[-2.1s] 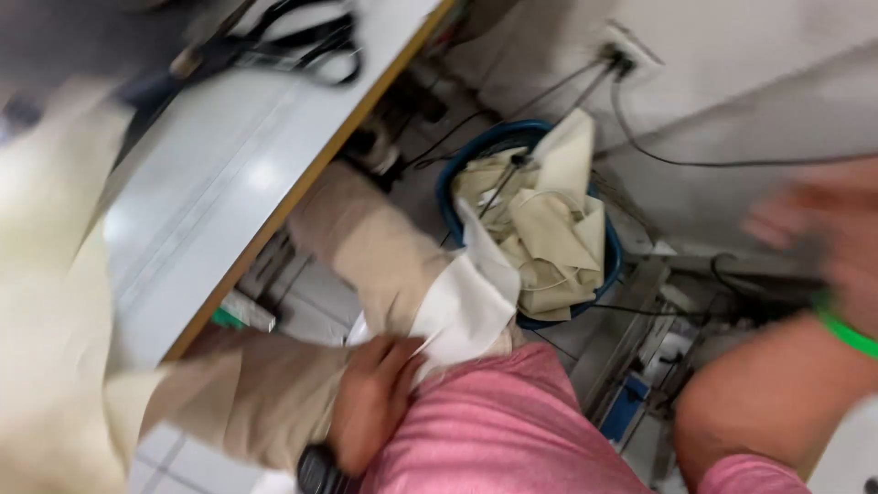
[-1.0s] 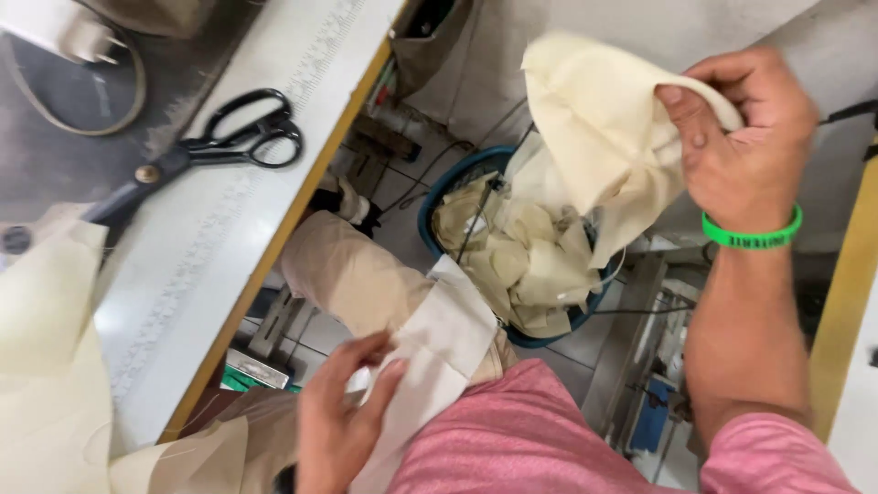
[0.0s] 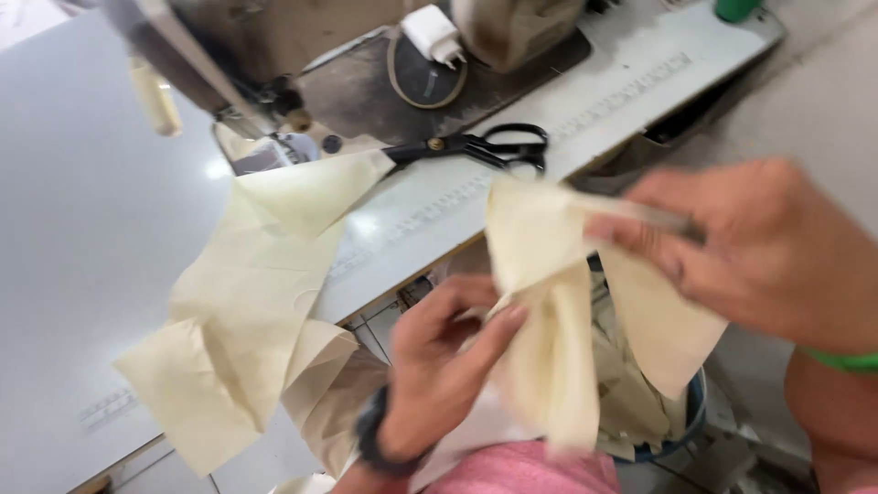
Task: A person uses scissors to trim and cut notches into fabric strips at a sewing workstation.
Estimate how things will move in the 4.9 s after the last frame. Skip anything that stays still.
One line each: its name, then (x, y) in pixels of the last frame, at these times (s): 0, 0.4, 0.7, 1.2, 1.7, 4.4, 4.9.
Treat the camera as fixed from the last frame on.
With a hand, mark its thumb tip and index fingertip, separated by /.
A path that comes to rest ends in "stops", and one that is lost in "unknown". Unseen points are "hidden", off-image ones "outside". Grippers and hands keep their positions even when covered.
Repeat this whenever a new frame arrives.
black tailor scissors: (460, 145) (456, 151) (488, 144) (534, 92) (540, 284) (504, 136) (504, 136)
long cream fabric strip with two seams: (576, 281) (455, 367) (463, 381) (427, 394) (387, 366) hidden (289, 267)
left hand: (517, 306)/(503, 303) (437, 401)/(419, 406) (430, 413)/(427, 421) (380, 368)/(380, 343) (391, 329)/(377, 262) (326, 429)/(278, 422) outside
right hand: (594, 237)/(626, 251) (407, 183)/(396, 155) (431, 136)/(386, 122) (523, 99)/(516, 95) (437, 324)/(435, 292) unknown

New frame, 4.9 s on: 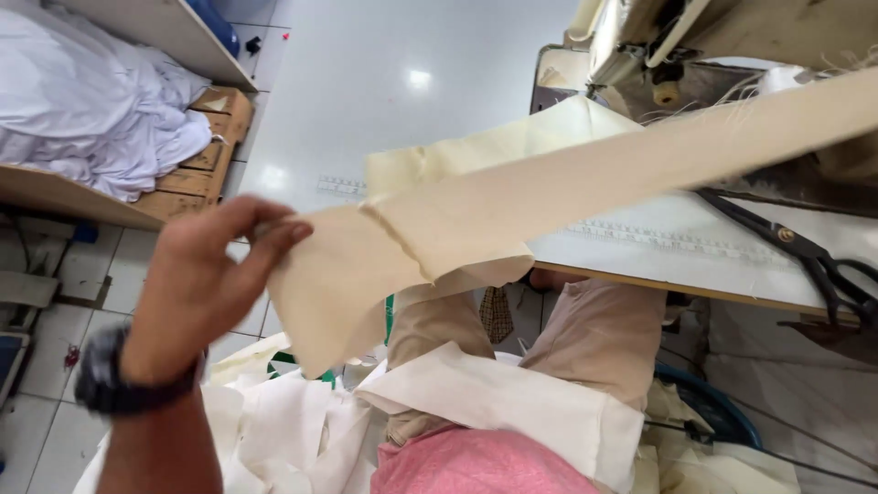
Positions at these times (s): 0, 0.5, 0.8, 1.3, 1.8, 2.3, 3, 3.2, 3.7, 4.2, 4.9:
black tailor scissors: (796, 246) (796, 246) (796, 246) (796, 246) (796, 246) (796, 246) (796, 246) (796, 246) (796, 246) (829, 177) (729, 183)
long cream fabric strip with two seams: (535, 199) (567, 210) (537, 193) (534, 168) (489, 134) (482, 157) (495, 143) (496, 141) (511, 135) (480, 137) (482, 161)
left hand: (308, 233)/(301, 230) (335, 157)/(284, 173) (298, 135)/(276, 142) (302, 76)/(286, 81) (225, 105)/(249, 88) (475, 172)/(481, 149) (569, 250)/(568, 207) (563, 220)/(569, 204) (583, 186)/(584, 181) (549, 185)/(558, 171) (595, 196)/(603, 180)

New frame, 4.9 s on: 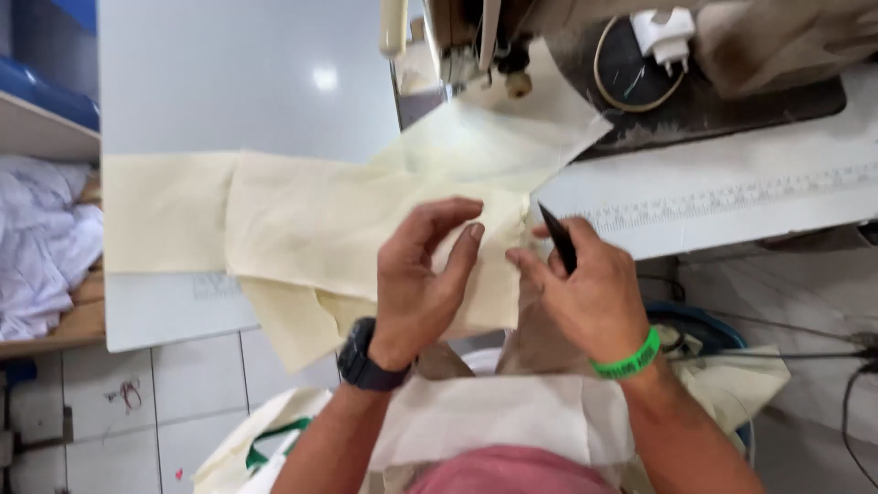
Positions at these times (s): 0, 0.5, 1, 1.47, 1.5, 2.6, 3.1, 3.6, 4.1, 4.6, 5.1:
black tailor scissors: (571, 261) (599, 268) (615, 282) (581, 261) (582, 264) (595, 277) (573, 284) (562, 289) (559, 292) (565, 279) (561, 292)
long cream fabric strip with two seams: (350, 222) (367, 227) (350, 232) (332, 236) (332, 240) (309, 242) (308, 245) (307, 247) (309, 247) (330, 266) (328, 256)
left hand: (479, 228)/(481, 208) (560, 272)/(514, 255) (492, 242)/(500, 241) (465, 280)/(459, 255) (468, 276)/(459, 251) (441, 264)/(449, 254) (458, 271)/(462, 257) (464, 264)/(464, 254) (467, 262)/(467, 256) (495, 269)/(494, 263) (485, 269)/(473, 254)
right hand: (514, 251)/(538, 237) (551, 250)/(559, 248) (536, 267)/(541, 230) (513, 229)/(527, 229) (510, 232)/(523, 232) (515, 276)/(525, 259) (502, 279)/(509, 260) (502, 279)/(511, 258) (502, 277)/(508, 264) (527, 245)/(532, 238) (497, 270)/(507, 250)

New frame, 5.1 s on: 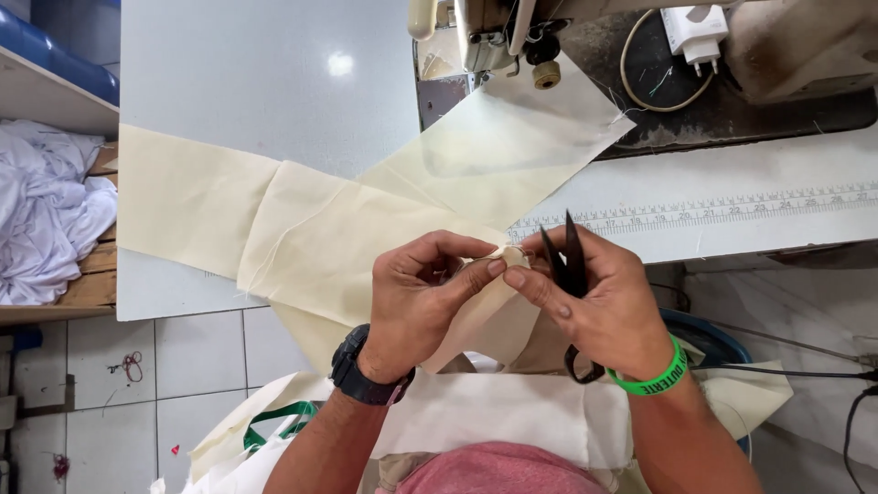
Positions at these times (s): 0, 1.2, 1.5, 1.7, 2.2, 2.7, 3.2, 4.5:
black tailor scissors: (576, 291) (587, 290) (593, 287) (592, 286) (608, 297) (616, 290) (607, 290) (629, 279)
long cream fabric strip with two seams: (343, 240) (330, 237) (334, 238) (334, 238) (338, 240) (341, 242) (345, 243) (363, 235)
left hand: (499, 263)/(488, 248) (489, 264)/(495, 263) (492, 262)/(493, 261) (494, 266)/(495, 259) (503, 262)/(511, 269) (501, 250)/(518, 248) (518, 282)/(511, 261) (518, 247)/(486, 161)
right hand: (512, 266)/(524, 246) (524, 269)/(522, 262) (525, 263)/(533, 247) (521, 268)/(530, 246) (538, 264)/(567, 270) (545, 269)/(591, 278) (538, 267)/(577, 272) (583, 222)/(588, 224)

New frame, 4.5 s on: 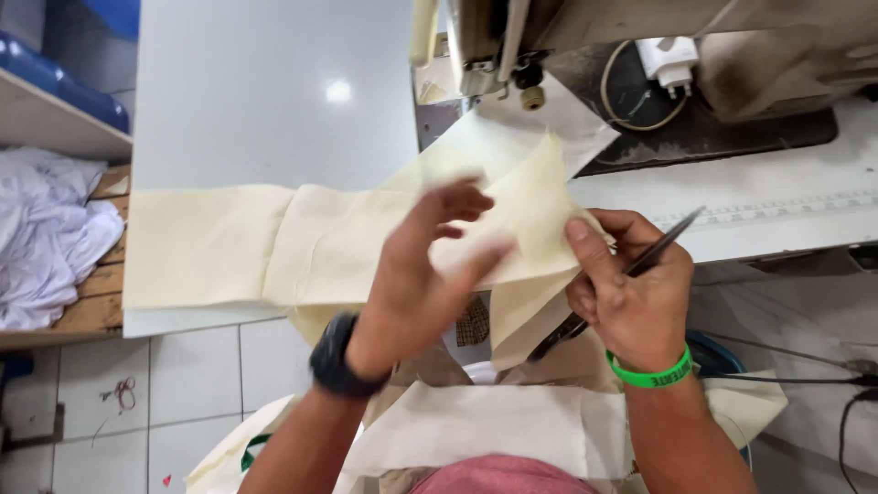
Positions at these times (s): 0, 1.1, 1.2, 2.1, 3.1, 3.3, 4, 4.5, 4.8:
black tailor scissors: (617, 281) (641, 364) (641, 365) (657, 341) (691, 333) (691, 329) (691, 321) (683, 327) (677, 319)
long cream fabric strip with two seams: (368, 244) (449, 229) (456, 226) (478, 231) (475, 249) (467, 251) (453, 259) (451, 266) (451, 270)
cream fabric piece with pointed end: (480, 144) (480, 144) (480, 144) (480, 144) (507, 155) (516, 154) (541, 152) (567, 151) (567, 151)
left hand: (513, 250)/(482, 173) (588, 264)/(582, 261) (592, 262)/(588, 260) (641, 253)/(659, 239) (686, 252)/(667, 253) (691, 248)/(682, 251) (678, 235)/(676, 235) (672, 232)/(669, 233) (671, 226)/(664, 230)
right hand: (573, 229)/(578, 232) (641, 310)/(619, 319) (634, 315)/(621, 322) (640, 289)/(646, 283) (669, 284)/(681, 280) (671, 279)/(683, 275) (669, 269)/(681, 264) (666, 270)/(674, 264) (668, 261)/(675, 260)

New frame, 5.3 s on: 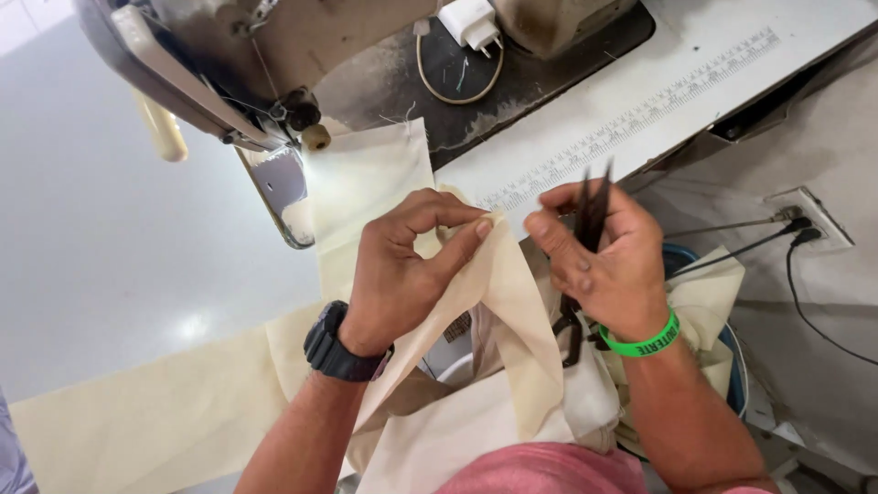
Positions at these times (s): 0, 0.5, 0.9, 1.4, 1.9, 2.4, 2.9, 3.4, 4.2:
black tailor scissors: (582, 268) (532, 268) (510, 271) (495, 273) (520, 314) (501, 352) (496, 348) (499, 357) (494, 359)
long cream fabric strip with two seams: (299, 350) (281, 367) (271, 364) (241, 392) (259, 405) (284, 402) (310, 412) (310, 407) (309, 414)
cream fabric piece with pointed end: (357, 199) (321, 227) (311, 227) (280, 238) (276, 247) (276, 247) hidden hidden hidden
left hand: (488, 227)/(486, 215) (473, 244)/(450, 214) (423, 245)/(421, 234) (373, 283)/(398, 284) (388, 266)/(397, 252) (391, 288)/(418, 260) (400, 302)/(430, 272) (387, 318)/(412, 235) (381, 346)/(412, 228)
right hand: (537, 221)/(545, 203) (481, 236)/(485, 234) (461, 237)/(467, 239) (434, 255)/(449, 249) (507, 287)/(506, 281) (448, 306)/(465, 281) (437, 300)/(456, 261) (444, 312)/(457, 284) (441, 309)/(450, 280)

